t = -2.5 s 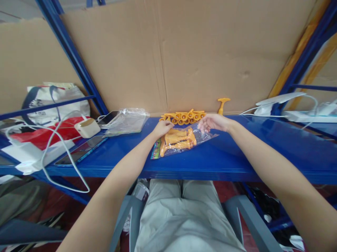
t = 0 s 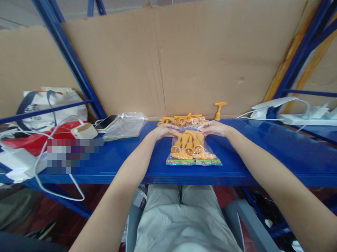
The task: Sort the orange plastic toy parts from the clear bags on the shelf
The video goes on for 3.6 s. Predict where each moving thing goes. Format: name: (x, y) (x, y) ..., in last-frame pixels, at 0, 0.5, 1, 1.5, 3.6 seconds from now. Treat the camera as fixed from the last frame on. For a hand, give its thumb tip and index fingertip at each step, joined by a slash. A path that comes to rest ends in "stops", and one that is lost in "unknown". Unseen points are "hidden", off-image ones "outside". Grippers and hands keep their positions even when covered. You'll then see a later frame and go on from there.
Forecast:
clear bag full of orange toy parts: (191, 146) (190, 144) (189, 143) (190, 148) (272, 128)
left hand: (176, 132)/(177, 129) (172, 133)/(174, 132) (171, 131)/(173, 135) (175, 125)/(180, 129) (173, 124)/(179, 123)
right hand: (197, 132)/(198, 129) (203, 133)/(202, 131) (192, 129)/(200, 133) (191, 130)/(191, 131) (248, 124)/(262, 121)

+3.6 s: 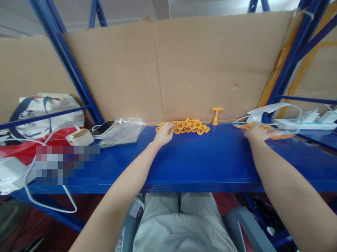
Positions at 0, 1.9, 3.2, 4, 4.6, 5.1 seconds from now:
row of orange toy parts: (184, 127) (184, 127) (199, 126) stops
clear plastic bag with colorful header: (124, 132) (124, 132) (124, 132) (125, 131) (132, 119) (163, 128)
left hand: (171, 129)/(177, 128) (163, 132)/(164, 129) (183, 133)/(184, 127) (136, 135)/(132, 134) (137, 127)/(139, 118) (154, 135)/(163, 135)
right hand: (245, 129)/(258, 126) (212, 132)/(207, 123) (215, 131)/(217, 129) (215, 131)/(217, 129) (218, 127)/(219, 123) (207, 127)/(202, 118)

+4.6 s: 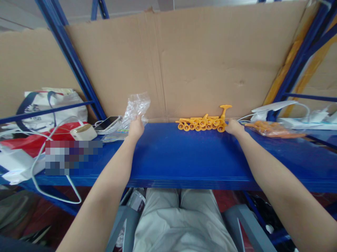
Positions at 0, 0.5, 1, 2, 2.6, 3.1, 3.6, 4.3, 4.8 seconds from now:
clear plastic bag with colorful header: (134, 114) (165, 125) (164, 127) (162, 127) (159, 129) (156, 130) (157, 130) (159, 130) (166, 131)
left hand: (139, 123)/(141, 114) (156, 131)/(165, 132) (152, 132)/(161, 132) (162, 130)/(161, 130) (181, 130)/(176, 132) (182, 131)/(174, 131) (176, 136)/(171, 138) (179, 133)/(176, 135) (183, 134)/(181, 136)
right hand: (221, 125)/(221, 121) (210, 124)/(204, 115) (202, 126)/(202, 121) (194, 129)/(189, 126) (198, 128)/(191, 124) (198, 126)/(191, 122) (198, 125)/(191, 121) (193, 128)/(188, 124) (186, 136)/(184, 130)

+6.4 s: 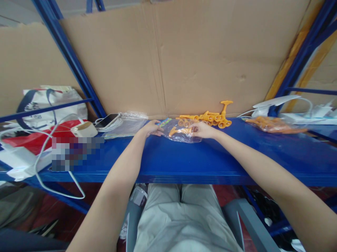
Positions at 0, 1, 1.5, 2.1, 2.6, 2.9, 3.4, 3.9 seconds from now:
clear plastic bag with colorful header: (180, 130) (181, 128) (182, 131) (173, 131) (173, 132) (173, 132) (177, 133) (177, 133)
orange T-shaped toy part: (181, 131) (178, 130) (173, 135) (165, 135) stops
left hand: (163, 130)/(161, 123) (168, 130)/(170, 127) (167, 129)/(170, 128) (156, 128)/(156, 127) (161, 124)/(159, 118) (163, 124)/(161, 120) (167, 126)/(164, 122) (167, 126)/(164, 122)
right hand: (188, 135)/(189, 134) (185, 134)/(185, 132) (185, 137)/(180, 134) (193, 126)/(188, 124) (199, 123)/(197, 118) (197, 124)/(194, 114) (197, 122)/(193, 119) (200, 119)/(200, 116)

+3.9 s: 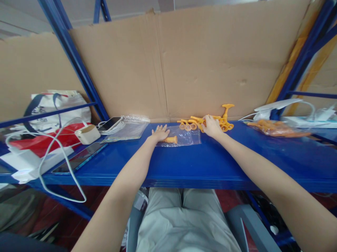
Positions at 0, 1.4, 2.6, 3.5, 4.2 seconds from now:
clear plastic bag with colorful header: (179, 136) (177, 136) (185, 139) (184, 138) (183, 137)
orange T-shaped toy part: (199, 120) (189, 136) (182, 134) (180, 135) (178, 134)
left hand: (168, 129)/(166, 125) (167, 130)/(165, 126) (173, 121)/(176, 120) (175, 120)/(181, 126) (174, 119)/(180, 125)
right hand: (202, 123)/(201, 120) (195, 138)/(192, 136) (188, 136)/(184, 136) (186, 136)/(188, 134) (185, 138)/(186, 140)

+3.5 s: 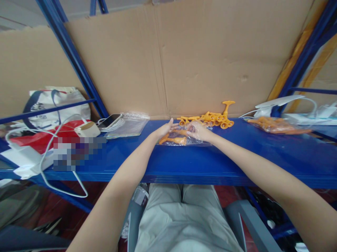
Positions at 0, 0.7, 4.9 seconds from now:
right hand: (185, 133)/(187, 131) (184, 135)/(186, 137) (198, 133)/(199, 134)

